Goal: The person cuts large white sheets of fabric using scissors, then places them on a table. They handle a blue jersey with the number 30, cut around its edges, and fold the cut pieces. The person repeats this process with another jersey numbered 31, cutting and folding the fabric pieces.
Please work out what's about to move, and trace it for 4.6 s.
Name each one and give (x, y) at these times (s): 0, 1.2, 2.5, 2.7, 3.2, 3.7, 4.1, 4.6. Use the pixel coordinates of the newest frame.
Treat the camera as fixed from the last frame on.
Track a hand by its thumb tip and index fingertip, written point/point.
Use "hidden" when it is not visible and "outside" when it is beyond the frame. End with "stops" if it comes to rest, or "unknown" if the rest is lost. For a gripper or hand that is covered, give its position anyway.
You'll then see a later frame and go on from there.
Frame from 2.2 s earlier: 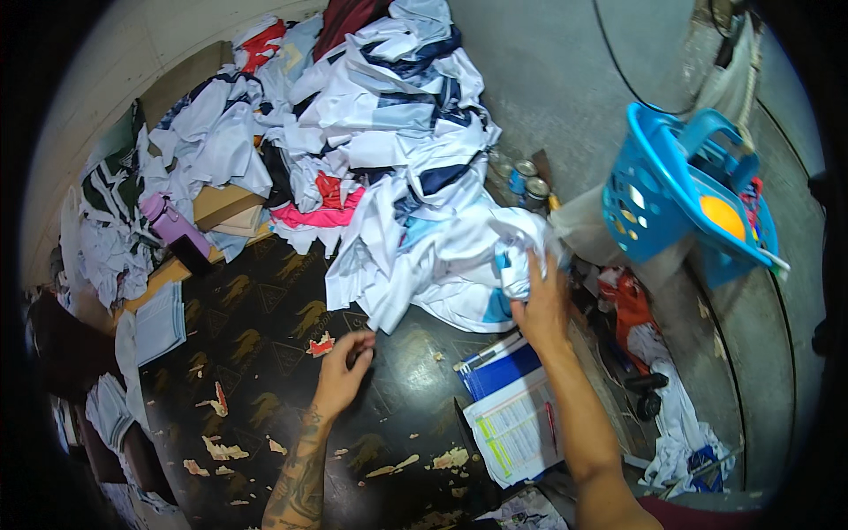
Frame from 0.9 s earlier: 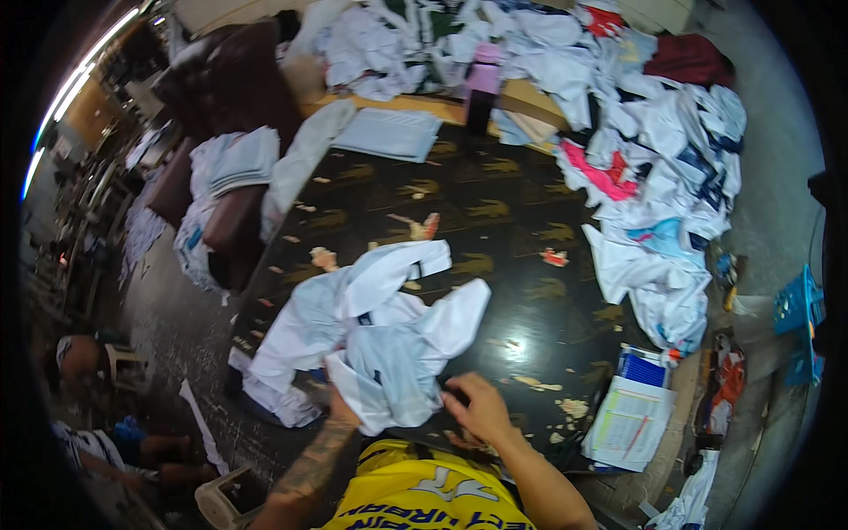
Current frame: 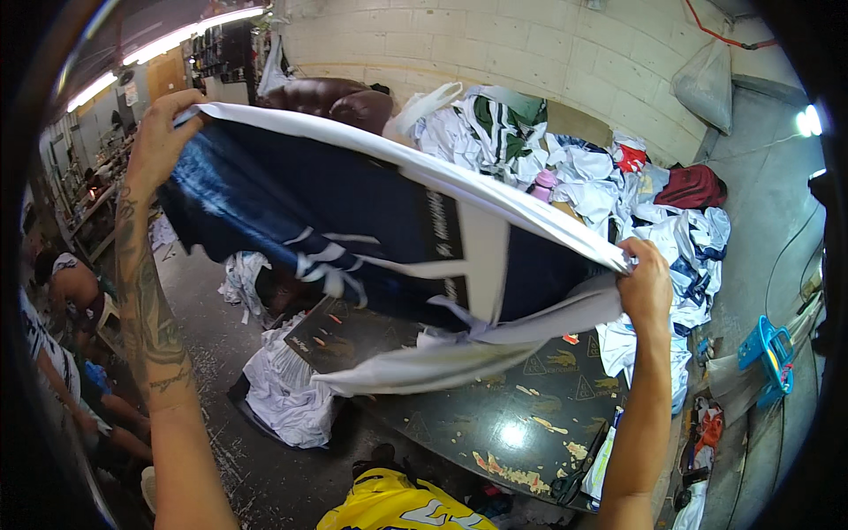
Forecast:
navy and white printed fabric panel with number 31: (398, 245) (412, 371) (476, 353) (479, 363) (477, 365) (484, 365) (494, 366) (501, 362)
navy and white printed fabric panel with swoosh logo: hidden hidden (362, 349) (365, 357) (361, 358) (352, 360) (349, 366) (353, 396)
large dark-handled scissors: hidden hidden outside (497, 496) (485, 471) (461, 416) (438, 365) (415, 309)
left hand: (202, 119)/(201, 108) (351, 317)/(343, 292) (455, 475)/(457, 472) (456, 477)/(459, 473) (460, 479)/(462, 476) (459, 491)/(462, 484) (461, 479)/(464, 478) (473, 472)/(475, 485)
right hand: (625, 273)/(620, 254) (456, 473)/(480, 453) outside outside/(500, 529) (475, 506)/(488, 516) (449, 450)/(467, 465) (431, 404)/(452, 425) (407, 344)/(427, 368)

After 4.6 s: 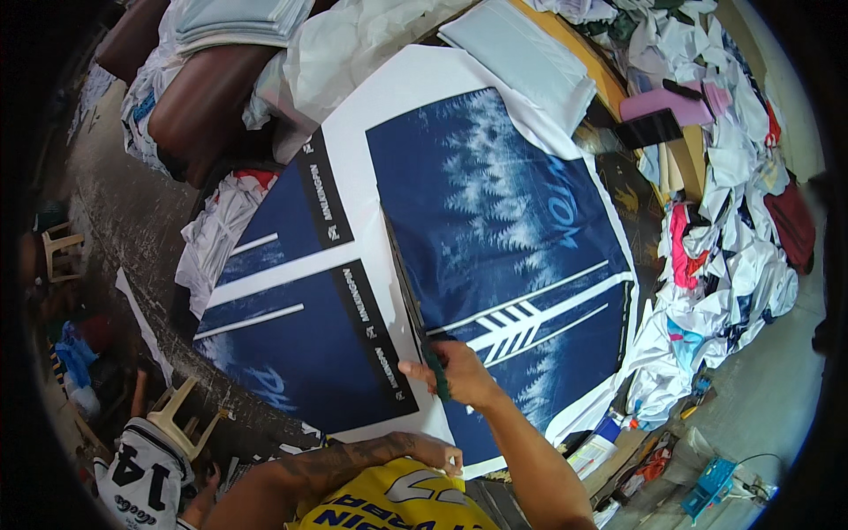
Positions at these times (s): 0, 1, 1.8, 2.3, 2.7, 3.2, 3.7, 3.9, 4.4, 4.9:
navy and white printed fabric panel with number 31: (510, 258) (504, 283) (504, 283) (451, 321) (449, 321) (478, 311) outside stops
navy and white printed fabric panel with swoosh logo: (311, 311) (305, 326) (282, 341) (191, 353) (264, 190) (191, 222) outside outside outside (637, 390)
large dark-handled scissors: (420, 325) (417, 288) (577, 458) (586, 471) stops
left hand: (457, 478)/(455, 468) (363, 403)/(348, 378) (283, 210)/(253, 156) (147, 289)/(133, 276) (378, 139)/(381, 103) (165, 206)/(156, 195) outside outside (376, 517)/(380, 496) (280, 245)/(351, 216)
right hand: (396, 359)/(424, 377) (402, 317)/(421, 330) (559, 459)/(566, 460) (554, 436)/(560, 428) (593, 336)/(608, 326) (520, 436)/(546, 421) outside outside unknown

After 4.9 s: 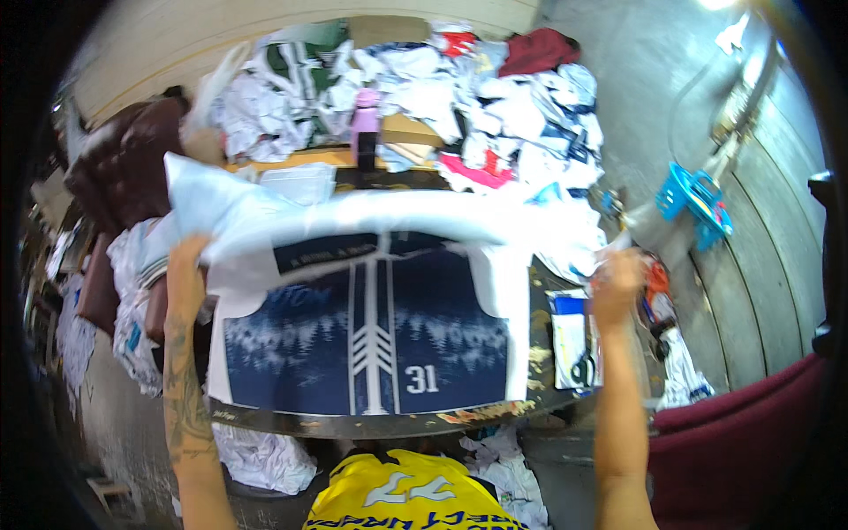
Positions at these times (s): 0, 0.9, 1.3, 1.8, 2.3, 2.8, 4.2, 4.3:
navy and white printed fabric panel with swoosh logo: (378, 232) (383, 325) stops
left hand: (201, 258)/(207, 239) (284, 425)/(282, 416) (350, 492)/(354, 480) (390, 502)/(394, 493) (373, 496)/(373, 484) outside (330, 529)/outside (326, 529)/outside
right hand: (604, 269)/(607, 263) (508, 417)/(513, 420) (475, 491)/(475, 484) (448, 480)/(439, 469) (464, 476)/(460, 470) (503, 489)/(499, 476) (508, 427)/(513, 426) (512, 418)/(518, 418)

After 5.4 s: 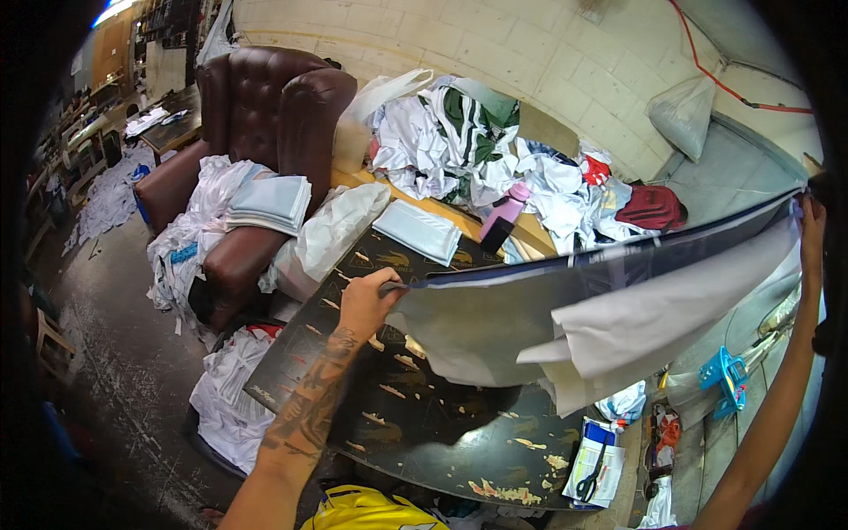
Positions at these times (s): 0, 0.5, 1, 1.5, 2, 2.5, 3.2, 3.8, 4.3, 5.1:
navy and white printed fabric panel with number 31: (596, 305) (682, 362) (645, 398) (562, 399) (428, 382) (511, 293) (431, 351) (419, 388) (423, 396) (423, 396)
navy and white printed fabric panel with swoosh logo: (596, 318) (677, 379) (635, 392) (544, 378) (434, 387) (507, 293) (431, 351) (419, 389) (423, 396) (423, 396)
left hand: (398, 295)/(392, 287) (513, 358)/(517, 346) (460, 322)/(461, 327) (354, 198)/(353, 189) (183, 90)/(179, 80) (234, 97)/(240, 97) (258, 346)/(263, 347) (343, 323)/(342, 301) (352, 294)/(348, 265) (509, 350)/(513, 340)

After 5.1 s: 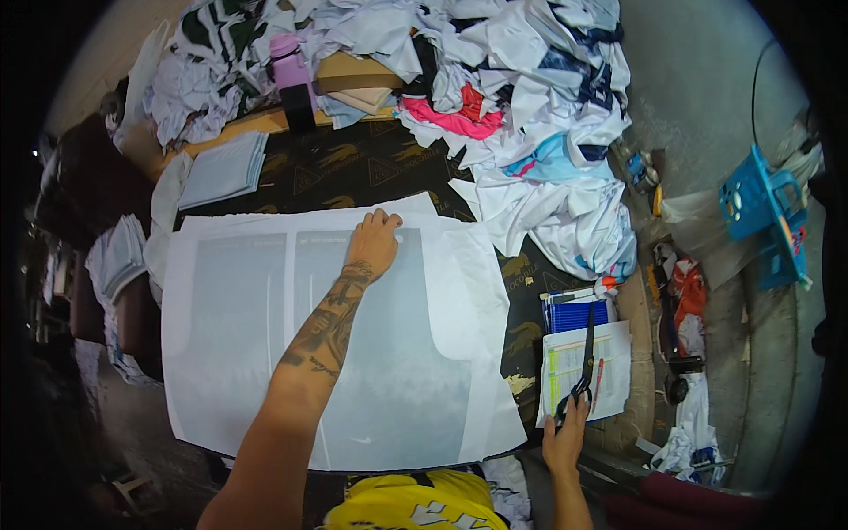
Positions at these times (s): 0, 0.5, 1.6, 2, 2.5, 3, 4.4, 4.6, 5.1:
navy and white printed fabric panel with number 31: (331, 338) (331, 338) (331, 338) (351, 338) (348, 343) (344, 348) (329, 341) (327, 342) (328, 359)
navy and white printed fabric panel with swoosh logo: (331, 338) (331, 338) (331, 338) (351, 338) (348, 343) (344, 348) (329, 341) (327, 342) (328, 359)
large dark-handled scissors: (583, 379) (584, 381) (447, 485) (456, 464) (466, 424) (520, 388) (436, 379) (435, 354) (432, 299)
left hand: (390, 240)/(393, 222) (438, 428)/(437, 420) (427, 459)/(438, 449) (423, 462)/(437, 451) (426, 462)/(437, 452) (440, 404)/(448, 387) (408, 446)/(423, 438) (407, 447)/(420, 442) (409, 451)/(422, 446)
right hand: (552, 417)/(571, 397) (569, 411)/(572, 414) (416, 516)/(429, 517) (427, 491)/(438, 507) (440, 452)/(447, 473) (543, 421)/(556, 407) (419, 417)/(435, 437) (414, 396)/(430, 420) (414, 331)/(435, 358)

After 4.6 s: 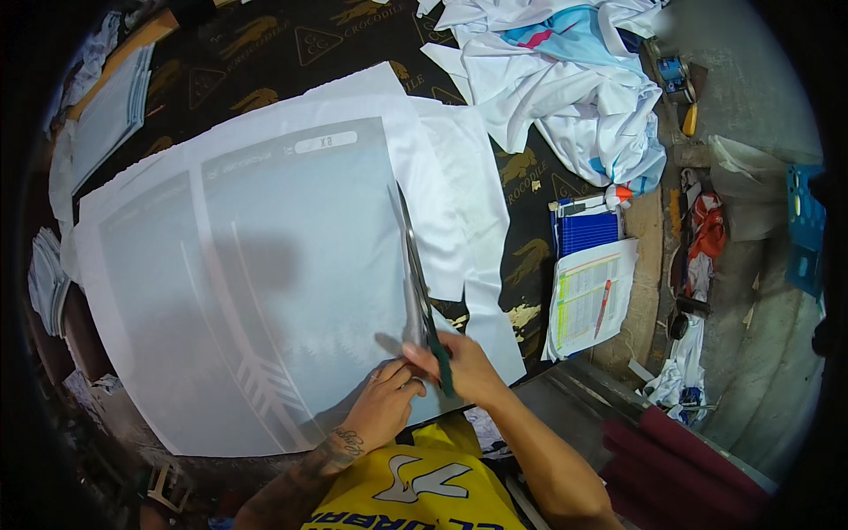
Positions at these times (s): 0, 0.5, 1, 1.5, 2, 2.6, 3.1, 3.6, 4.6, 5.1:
navy and white printed fabric panel with number 31: (278, 272) (284, 286) (283, 273) (283, 273) (283, 273) (283, 273) (283, 273) (277, 273) (306, 214) (308, 197)
navy and white printed fabric panel with swoosh logo: (278, 272) (284, 286) (283, 273) (283, 273) (283, 273) (283, 273) (283, 273) (277, 273) (306, 214) (308, 197)
large dark-handled scissors: (424, 298) (413, 225) (481, 191) (437, 109) (401, 113) (300, 137) (231, 157) (175, 176) (494, 241) (439, 421)
left hand: (405, 403)/(418, 395) (408, 408)/(421, 399) (325, 170)/(322, 145) (390, 202)/(377, 164) (393, 198)/(381, 161) (399, 198)/(381, 165) (161, 257)/(152, 246) (289, 331)/(288, 317) (487, 237)/(487, 191) (274, 429)/(275, 412)
right hand: (406, 355)/(428, 375) (393, 273)/(422, 298) (498, 223)/(526, 236) (492, 136)/(483, 121) (444, 145)/(473, 115) (336, 165)/(378, 126) (261, 184)/(302, 138) (189, 207)/(225, 155) (481, 336)/(509, 340) (460, 458)/(466, 430)

